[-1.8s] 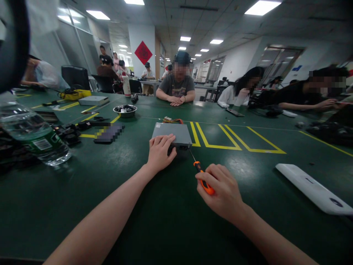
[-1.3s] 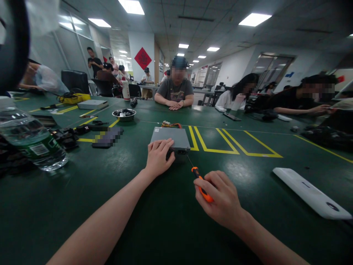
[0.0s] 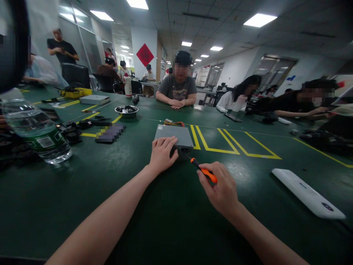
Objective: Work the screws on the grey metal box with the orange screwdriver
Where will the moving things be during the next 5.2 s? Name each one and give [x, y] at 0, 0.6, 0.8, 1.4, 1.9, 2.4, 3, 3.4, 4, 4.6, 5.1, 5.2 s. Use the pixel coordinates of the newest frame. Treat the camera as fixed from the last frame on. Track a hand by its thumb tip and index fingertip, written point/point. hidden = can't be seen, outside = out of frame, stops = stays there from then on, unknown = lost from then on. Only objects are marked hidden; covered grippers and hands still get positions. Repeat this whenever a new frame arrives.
orange and black screwdriver: [199, 167] [203, 158] [196, 164] [186, 169] [183, 169] [186, 167] [187, 167] [191, 166] stops
right hand: [201, 173]/[201, 168] [209, 162]/[209, 159] [198, 169]/[199, 166] [187, 178]/[184, 173] [183, 179]/[180, 174] [183, 177]/[181, 172] [185, 174]/[184, 170] [192, 172]/[191, 169] [189, 175]/[192, 167] [191, 172]/[192, 170] [190, 172]/[192, 169] [192, 170]/[194, 168]

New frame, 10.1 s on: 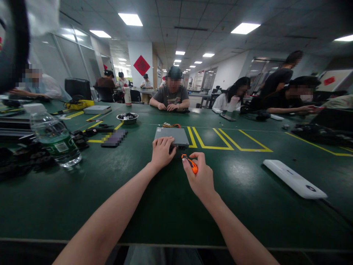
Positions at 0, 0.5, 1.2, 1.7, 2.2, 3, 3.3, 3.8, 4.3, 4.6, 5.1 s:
orange and black screwdriver: [187, 160] [187, 157] [185, 159] [186, 159] [190, 162] [198, 159] [194, 162] [194, 161] [193, 161] [199, 156] [198, 159]
right hand: [185, 161]/[189, 158] [186, 159]/[191, 155] [186, 164]/[183, 161] [187, 167]/[186, 160] [191, 171]/[189, 170] [199, 165]/[199, 164] [194, 169]/[192, 168] [195, 170]/[190, 163] [193, 171]/[187, 165] [201, 161]/[201, 151] [196, 163]/[201, 156]

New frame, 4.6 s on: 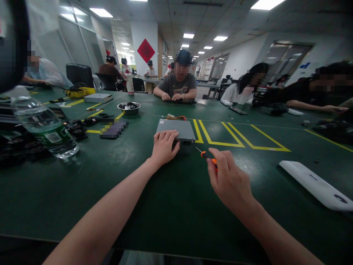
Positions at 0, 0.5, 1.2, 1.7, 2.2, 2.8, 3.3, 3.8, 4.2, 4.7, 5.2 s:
right hand: [209, 162]/[211, 150] [204, 164]/[209, 155] [205, 167]/[205, 163] [207, 164]/[210, 159] [207, 164]/[209, 156] [204, 164]/[210, 156] [200, 169]/[201, 157] [204, 168]/[198, 163] [205, 167]/[201, 160] [204, 166]/[208, 162] [204, 164]/[210, 158]

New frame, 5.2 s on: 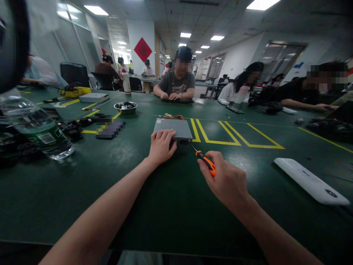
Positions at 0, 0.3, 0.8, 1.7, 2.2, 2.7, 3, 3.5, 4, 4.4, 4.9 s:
orange and black screwdriver: [202, 158] [198, 162] [203, 159] [202, 158] [204, 156] [202, 157] [198, 161] [200, 158] [200, 159] [196, 162] [192, 164]
right hand: [201, 163]/[206, 156] [199, 169]/[196, 168] [204, 164]/[204, 163] [199, 164]/[204, 156] [200, 162]/[206, 155] [199, 163]/[204, 156] [197, 168]/[196, 168] [201, 166]/[199, 163] [201, 165]/[201, 165] [196, 169]/[194, 167] [193, 170]/[192, 169]

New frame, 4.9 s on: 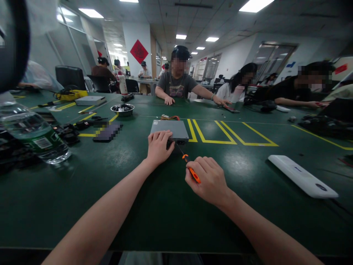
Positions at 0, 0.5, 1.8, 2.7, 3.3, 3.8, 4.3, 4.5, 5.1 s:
orange and black screwdriver: [188, 163] [186, 161] [184, 153] [185, 154] [181, 156] [181, 159] [181, 159] [182, 157] [182, 157]
right hand: [189, 170]/[188, 169] [187, 167]/[186, 166] [184, 163]/[180, 159] [186, 164]/[183, 158] [184, 166]/[177, 162] [182, 169]/[178, 163] [180, 169]/[177, 165] [184, 167]/[180, 161] [186, 168]/[178, 163]

